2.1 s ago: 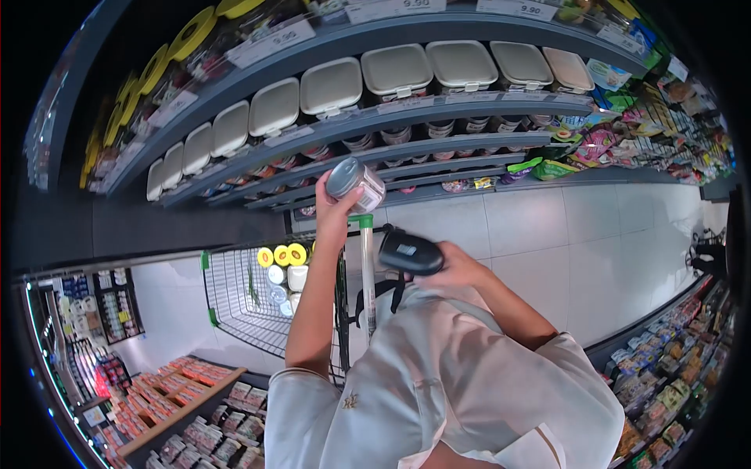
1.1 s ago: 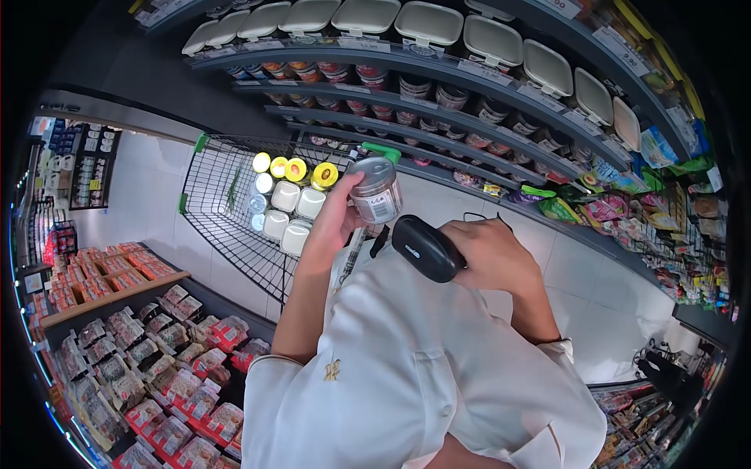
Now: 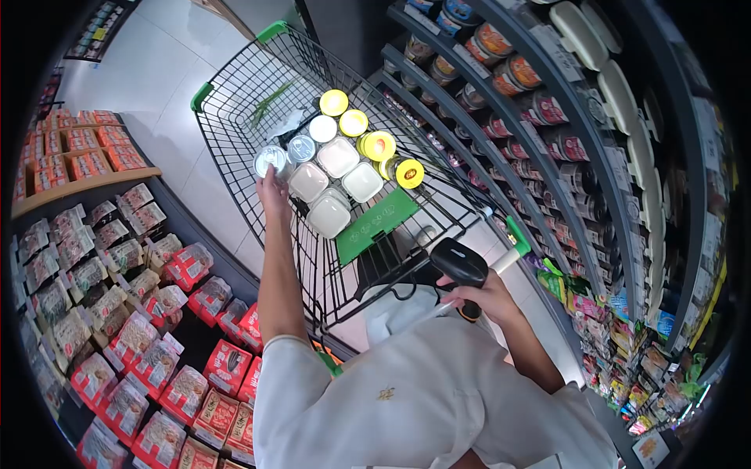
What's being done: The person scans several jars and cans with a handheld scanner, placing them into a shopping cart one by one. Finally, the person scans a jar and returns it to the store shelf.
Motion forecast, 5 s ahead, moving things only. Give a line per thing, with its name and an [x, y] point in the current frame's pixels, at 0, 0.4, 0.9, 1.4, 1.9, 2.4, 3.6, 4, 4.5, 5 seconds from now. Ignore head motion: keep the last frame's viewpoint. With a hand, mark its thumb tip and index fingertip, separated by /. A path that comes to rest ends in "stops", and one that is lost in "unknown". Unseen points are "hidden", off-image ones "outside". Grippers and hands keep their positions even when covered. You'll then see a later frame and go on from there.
black handheld barcode scanner: [459, 264] [455, 253] [442, 250] [443, 267] [516, 312] [538, 320] [592, 310] [583, 323] [565, 310] [497, 261]
clear jar with silver lid: hidden hidden hidden hidden [576, 154] [577, 162] [577, 280] [556, 292] [494, 263] [419, 263]
left hand: [269, 167]/[269, 168] [261, 155]/[268, 156] [257, 159]/[265, 160] [365, 137]/[360, 130] [585, 174]/[574, 136] [600, 161]/[587, 137] [582, 279]/[582, 258] [558, 274]/[571, 269] [477, 258]/[494, 233] [410, 273]/[410, 229]
right hand: [457, 292]/[447, 271] [453, 279]/[445, 254] [441, 277]/[436, 265] [446, 297]/[445, 279] [511, 338]/[515, 318] [529, 341]/[534, 324] [576, 327]/[584, 307] [564, 348]/[571, 328] [546, 342]/[554, 305] [483, 302]/[479, 258]

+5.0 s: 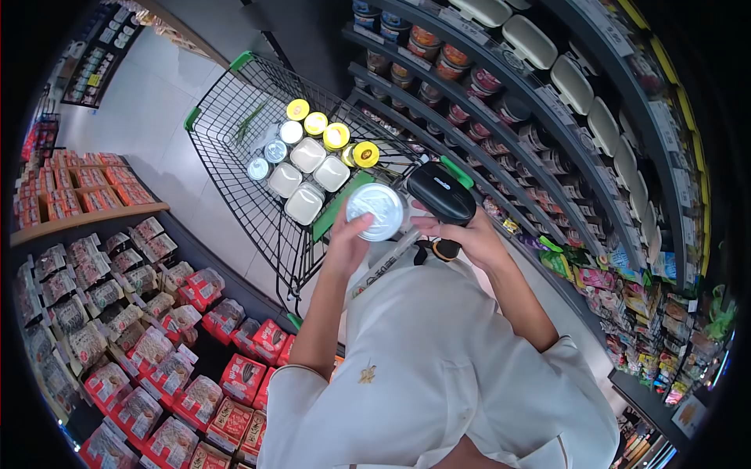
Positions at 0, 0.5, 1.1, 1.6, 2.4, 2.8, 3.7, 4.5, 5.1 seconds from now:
black handheld barcode scanner: [441, 195] [409, 204] [411, 206] [405, 212] [472, 240] [487, 238] [543, 262] [518, 216] [429, 180]
clear jar with silver lid: [378, 212] [330, 174] [333, 181] [327, 170] stops
clear jar with silver lid: hidden hidden hidden hidden hidden [492, 86] [491, 200] [436, 181] [366, 178]
left hand: [368, 215]/[369, 188] [331, 177]/[318, 161] [333, 182]/[331, 166] [348, 151]/[344, 149] [507, 84]/[498, 66] [517, 96]/[492, 69] [490, 185]/[501, 177] [428, 200]/[436, 165] [351, 174]/[362, 162]
right hand: [437, 232]/[426, 196] [403, 232]/[398, 216] [402, 230]/[401, 218] [404, 238]/[407, 226] [473, 268]/[471, 245] [485, 264]/[482, 244] [547, 287]/[549, 261] [505, 244]/[496, 216] [419, 209]/[414, 188]

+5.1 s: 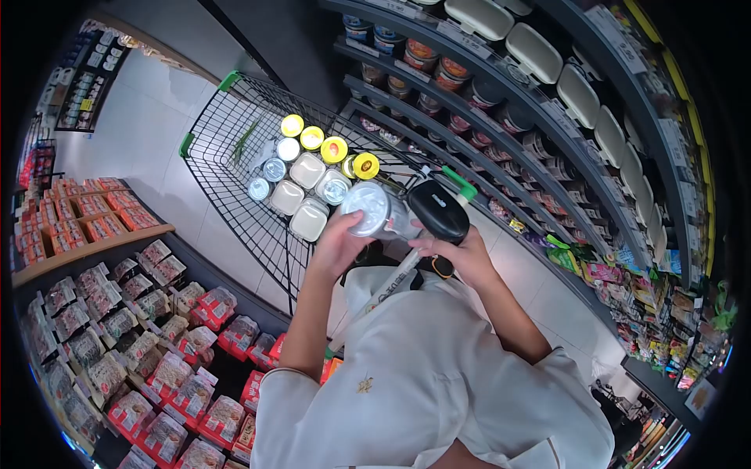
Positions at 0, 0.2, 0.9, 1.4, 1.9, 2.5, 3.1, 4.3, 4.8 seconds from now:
black handheld barcode scanner: [438, 212] [408, 223] [396, 214] [377, 212] [376, 229] [395, 233] [465, 230] [388, 200] [369, 214]
clear jar with silver lid: [374, 211] [303, 167] [298, 163] [289, 155] stops
clear jar with silver lid: hidden hidden hidden hidden hidden [455, 74] [394, 142] [338, 221] [268, 184]
left hand: [358, 211]/[368, 194] [302, 169]/[303, 167] [301, 168]/[297, 164] [326, 125]/[329, 124] [478, 78]/[455, 55] [491, 87]/[458, 61] [378, 132]/[402, 127] [312, 225]/[338, 207] [265, 186]/[262, 190]
right hand: [429, 244]/[423, 220] [405, 248]/[399, 236] [392, 237]/[387, 226] [376, 239]/[380, 234] [387, 254]/[389, 237] [405, 259]/[404, 236] [461, 267]/[463, 238] [378, 228]/[376, 211] [367, 239]/[363, 232]

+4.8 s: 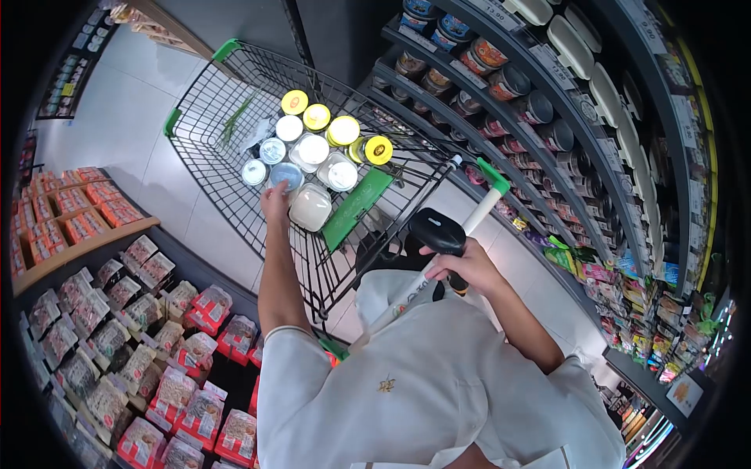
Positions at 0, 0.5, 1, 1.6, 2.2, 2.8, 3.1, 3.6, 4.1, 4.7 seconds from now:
black handheld barcode scanner: [438, 232] [437, 231] [433, 230] [432, 223] [436, 226] [509, 219] [552, 222] [505, 199] [408, 163] [348, 172]
wire shopping cart with green trim: [299, 164] [299, 164] [299, 164] [299, 164] [299, 164] [299, 164] [299, 164] [299, 164] [241, 143] [244, 133]
clear jar with silver lid: [285, 179] [284, 180] [280, 183] [247, 160] stops
clear jar with silver lid: hidden hidden hidden hidden hidden [460, 116] [449, 140] [393, 166] [350, 192] [240, 164]
left hand: [285, 182]/[277, 187] [284, 180]/[276, 176] [278, 178]/[270, 184] [501, 72]/[474, 41] [516, 64]/[496, 41] [474, 112]/[471, 102] [459, 135]/[464, 111] [382, 176]/[404, 131] [319, 188]/[342, 170] [233, 162]/[233, 161]
right hand: [438, 260]/[428, 250] [441, 259]/[429, 241] [441, 260]/[432, 251] [444, 251]/[438, 245] [451, 253]/[439, 248] [515, 256]/[505, 233] [551, 261]/[542, 243] [493, 237]/[481, 208] [393, 199]/[391, 180] [343, 202]/[345, 194]

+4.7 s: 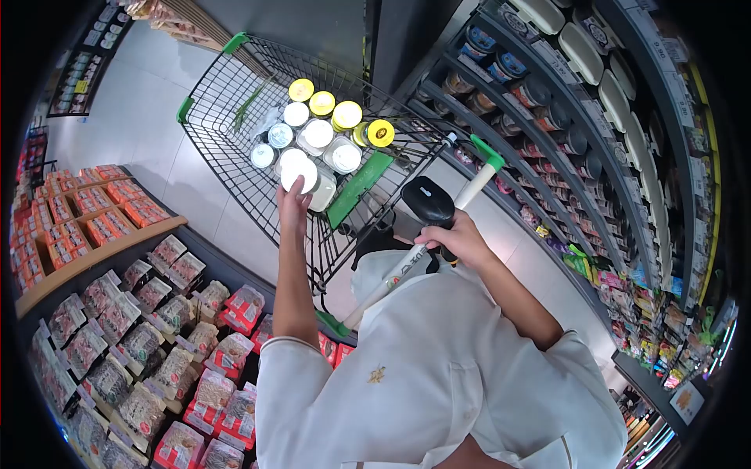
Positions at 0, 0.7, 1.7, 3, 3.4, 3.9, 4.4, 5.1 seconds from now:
black handheld barcode scanner: [428, 203] [427, 204] [442, 238] [525, 244] [530, 226] [496, 205] [433, 212] [434, 212]
wire shopping cart with green trim: [305, 147] [305, 142] [293, 137] stops
clear jar with silver lid: [300, 177] [313, 188] hidden [315, 188] stops
silver-lidded jar with dark contents: hidden hidden hidden [469, 147] [439, 174] [439, 222] [340, 147] [343, 153]
left hand: [300, 178]/[295, 175] [312, 189]/[300, 186] [538, 73]/[508, 44] [454, 125]/[476, 128] [422, 181]/[438, 152] [432, 223]/[444, 200] [337, 146]/[325, 142] [340, 155]/[333, 144]
right hand: [425, 230]/[423, 221] [423, 232]/[422, 223] [450, 260]/[447, 238] [522, 276]/[523, 247] [521, 260]/[509, 231] [485, 236]/[477, 209] [427, 245]/[426, 230] [430, 243]/[433, 222]

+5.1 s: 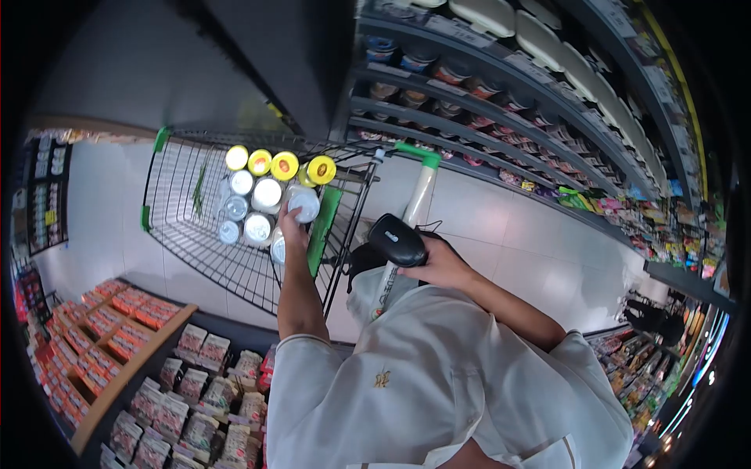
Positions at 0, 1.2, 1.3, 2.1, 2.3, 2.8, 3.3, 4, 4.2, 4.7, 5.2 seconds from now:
black handheld barcode scanner: [397, 240] [394, 252] [395, 253] [401, 252] [410, 237] [410, 229] [421, 286] [385, 251] [382, 250] stops
silver-lidded jar with dark contents: hidden [373, 45] [371, 48] [339, 84] [328, 167] [347, 245] [337, 281] [242, 234] [251, 227] [254, 225] [256, 231]
left hand: [299, 209]/[290, 199] [400, 47]/[363, 26] [401, 42]/[375, 25] [359, 90]/[326, 79] [328, 175]/[316, 153] [306, 251]/[336, 216] [304, 293]/[337, 249] [237, 236]/[239, 227] [247, 223]/[243, 222] [253, 225]/[245, 219] [257, 235]/[244, 227]
right hand: [403, 271]/[400, 249] [408, 278]/[403, 249] [409, 278]/[404, 250] [419, 276]/[412, 255] [422, 268]/[414, 244] [412, 270]/[394, 244] [448, 315]/[425, 291] [398, 281]/[391, 257] [395, 279]/[389, 255] [398, 271]/[393, 248] [398, 273]/[393, 247]

